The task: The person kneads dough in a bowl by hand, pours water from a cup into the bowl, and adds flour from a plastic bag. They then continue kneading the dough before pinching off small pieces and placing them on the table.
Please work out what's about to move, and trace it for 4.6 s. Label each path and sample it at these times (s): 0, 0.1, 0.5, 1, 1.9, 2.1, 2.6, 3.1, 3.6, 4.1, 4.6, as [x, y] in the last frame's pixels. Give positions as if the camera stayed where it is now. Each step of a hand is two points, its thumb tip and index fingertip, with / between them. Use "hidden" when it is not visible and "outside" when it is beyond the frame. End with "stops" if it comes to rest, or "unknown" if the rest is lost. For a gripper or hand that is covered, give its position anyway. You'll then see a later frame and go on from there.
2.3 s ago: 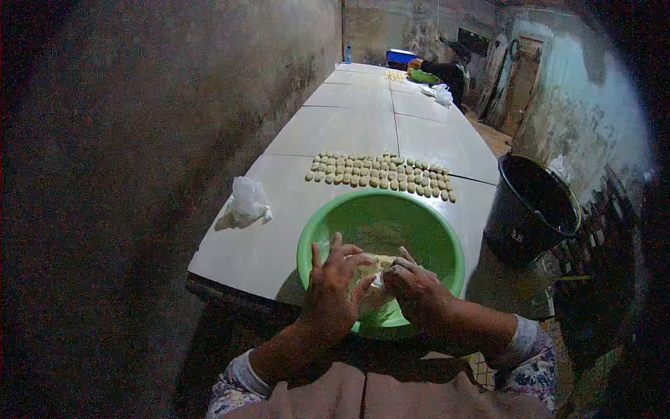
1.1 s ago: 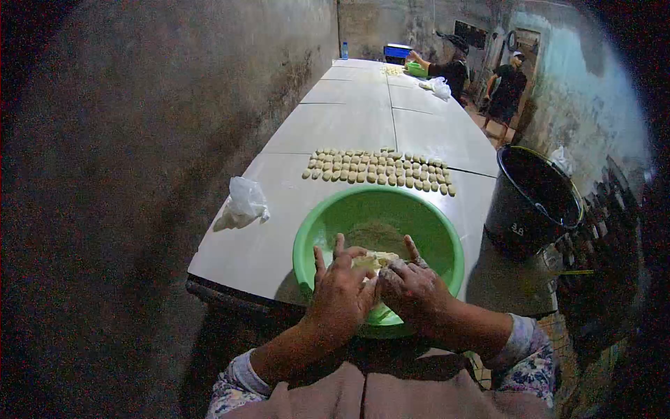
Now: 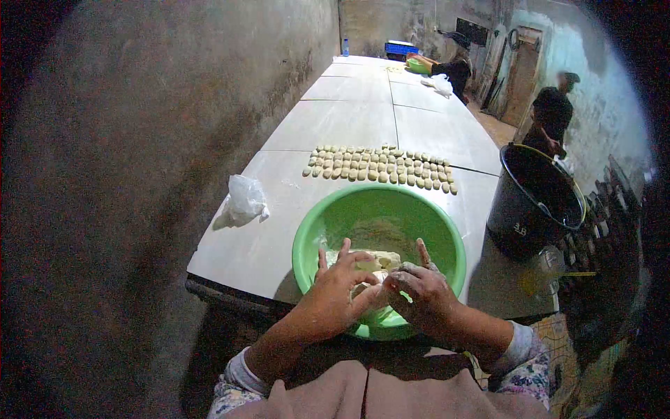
right hand: [389, 296]/[390, 281] [389, 296]/[390, 280] [390, 290]/[388, 277] [387, 293]/[385, 282] [398, 288]/[389, 276] [400, 285]/[392, 280] [398, 286]/[394, 278] [391, 289]/[389, 276] [390, 288]/[389, 277] [394, 291]/[391, 279] [393, 293]/[395, 279]

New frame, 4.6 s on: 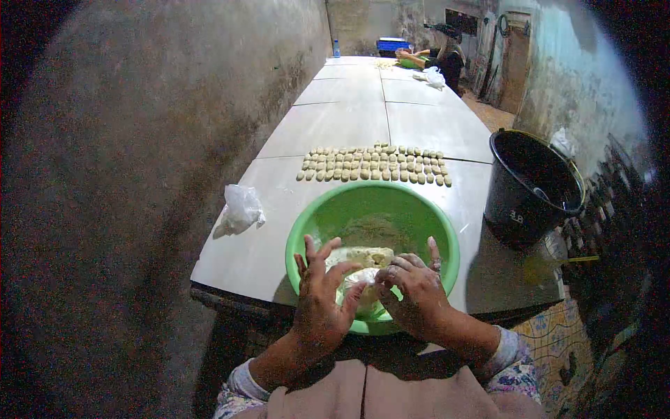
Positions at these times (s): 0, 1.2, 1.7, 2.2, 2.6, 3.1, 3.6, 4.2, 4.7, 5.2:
clear plastic bag of flour: [363, 289] [368, 290] [364, 289] [369, 289] [368, 289] [366, 288] [365, 291] [371, 294] [379, 281] [375, 288]
left hand: [359, 281]/[357, 270] [368, 284]/[362, 279] [366, 286]/[361, 282] [369, 287]/[362, 284] [370, 288]/[363, 284] [369, 288]/[362, 283] [367, 289]/[369, 281] [367, 279]/[365, 266] [370, 279]/[363, 259] [368, 283]/[367, 273]
right hand: [380, 290]/[382, 275] [384, 291]/[378, 279] [377, 302]/[372, 285] [383, 290]/[382, 278] [378, 292]/[378, 281] [382, 289]/[379, 279] [386, 290]/[377, 276] [385, 284]/[382, 279] [389, 263]/[388, 258] [384, 286]/[386, 276]

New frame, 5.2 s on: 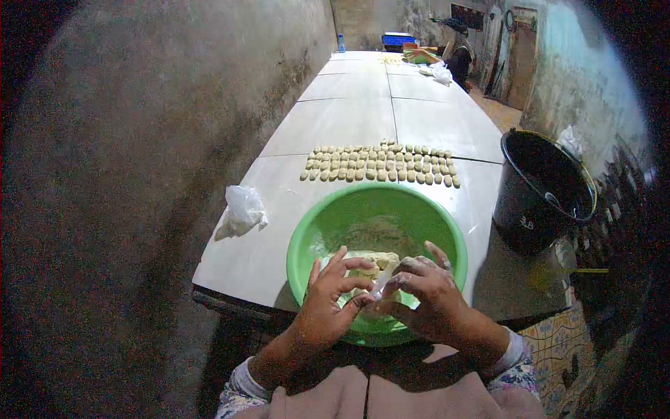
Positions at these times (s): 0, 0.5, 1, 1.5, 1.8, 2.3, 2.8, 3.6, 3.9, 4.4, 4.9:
clear plastic bag of flour: [379, 301] [382, 301] [381, 305] [377, 308] [378, 310] [378, 317] [369, 308] [351, 250] [357, 243] [365, 238] [365, 241]
left hand: [372, 295]/[372, 285] [372, 298]/[374, 292] [372, 299]/[372, 296] [373, 306]/[373, 296] [365, 314]/[368, 301] [358, 330]/[369, 314] [345, 318]/[352, 310] [381, 279]/[349, 205] [363, 261]/[358, 219] [348, 240]/[353, 218] [353, 241]/[361, 225]
right hand: [388, 300]/[391, 289] [394, 291]/[386, 284] [392, 294]/[382, 282] [393, 305]/[387, 293] [390, 314]/[382, 301] [392, 339]/[372, 321] [391, 330]/[380, 318] [350, 240]/[359, 235] [399, 235]/[400, 236] [381, 248]/[386, 225] [384, 244]/[383, 239]

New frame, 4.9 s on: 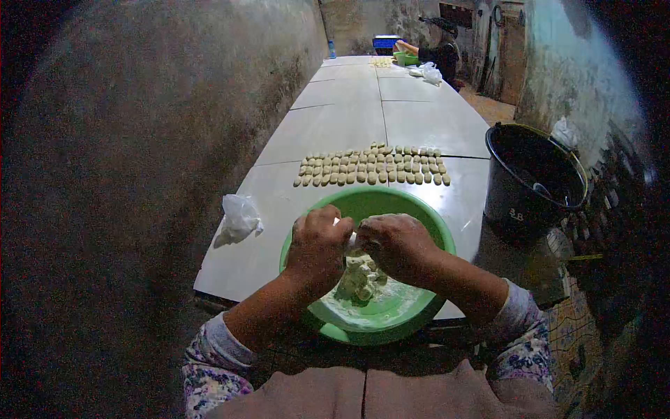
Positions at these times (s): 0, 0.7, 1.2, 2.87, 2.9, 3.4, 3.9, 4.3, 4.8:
clear plastic bag of flour: [351, 240] [359, 242] [357, 241] [340, 235] [341, 235] [332, 221] [239, 207] [247, 228] [245, 225]
left hand: [340, 241]/[346, 225] [347, 246]/[353, 221] [345, 253]/[349, 224] [351, 254]/[331, 208] [351, 255]/[331, 208] [367, 251]/[347, 199] [237, 205]/[226, 194] [244, 221]/[227, 222] [229, 223]/[222, 220]
right hand: [370, 242]/[368, 237] [363, 239]/[361, 228] [361, 237]/[361, 224] [344, 213]/[351, 204] [345, 213]/[351, 204] [329, 192]/[336, 187] [480, 179]/[486, 173] [590, 215]/[590, 209] [531, 142]/[521, 144]

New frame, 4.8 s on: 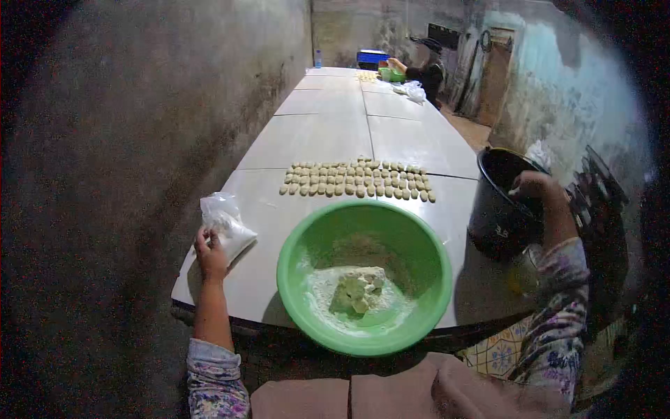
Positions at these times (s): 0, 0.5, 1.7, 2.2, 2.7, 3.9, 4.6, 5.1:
lump of pale dough: [358, 292] [358, 292] [358, 292] [358, 292] [358, 292] [358, 292] [360, 294] [344, 318]
clear plastic measuring cup: hidden hidden [505, 178] [523, 163] [441, 191] [519, 172] [490, 182] [490, 182]
left hand: [213, 228]/[205, 224] [211, 229]/[200, 223] [212, 229]/[204, 226] [213, 230]/[204, 228] [212, 230]/[204, 228] [201, 226]/[191, 220] [315, 223]/[323, 209] [319, 225]/[335, 215]
right hand: [528, 170]/[518, 171] [521, 188]/[518, 190] [516, 163]/[516, 158] [536, 145]/[538, 148] [468, 171]/[477, 169] [527, 151]/[533, 153] [370, 277]/[358, 267] [355, 308]/[334, 299]

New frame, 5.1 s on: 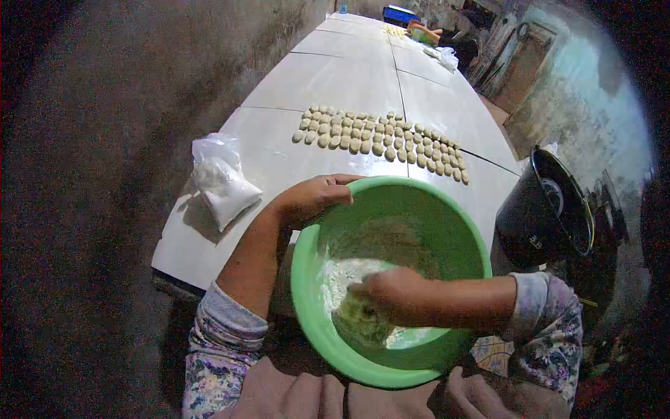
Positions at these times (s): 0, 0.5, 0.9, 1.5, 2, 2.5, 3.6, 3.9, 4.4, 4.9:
lump of pale dough: [360, 311] [343, 283] [395, 336] [342, 293] [384, 335] [368, 286] [342, 286] [377, 311] [386, 315] [381, 310]
left hand: [352, 197]/[370, 184] [345, 202]/[363, 187] [349, 204]/[366, 188] [353, 207]/[368, 191] [352, 214]/[362, 195] [350, 208]/[358, 192] stops
right hand: [380, 306]/[354, 290] [364, 294]/[336, 275] [438, 343]/[395, 328] [358, 294]/[344, 276] [398, 337]/[377, 322] [385, 271]/[378, 252] [342, 279]/[334, 259] [404, 314]/[390, 308] [410, 315]/[380, 308] [390, 306]/[376, 293]

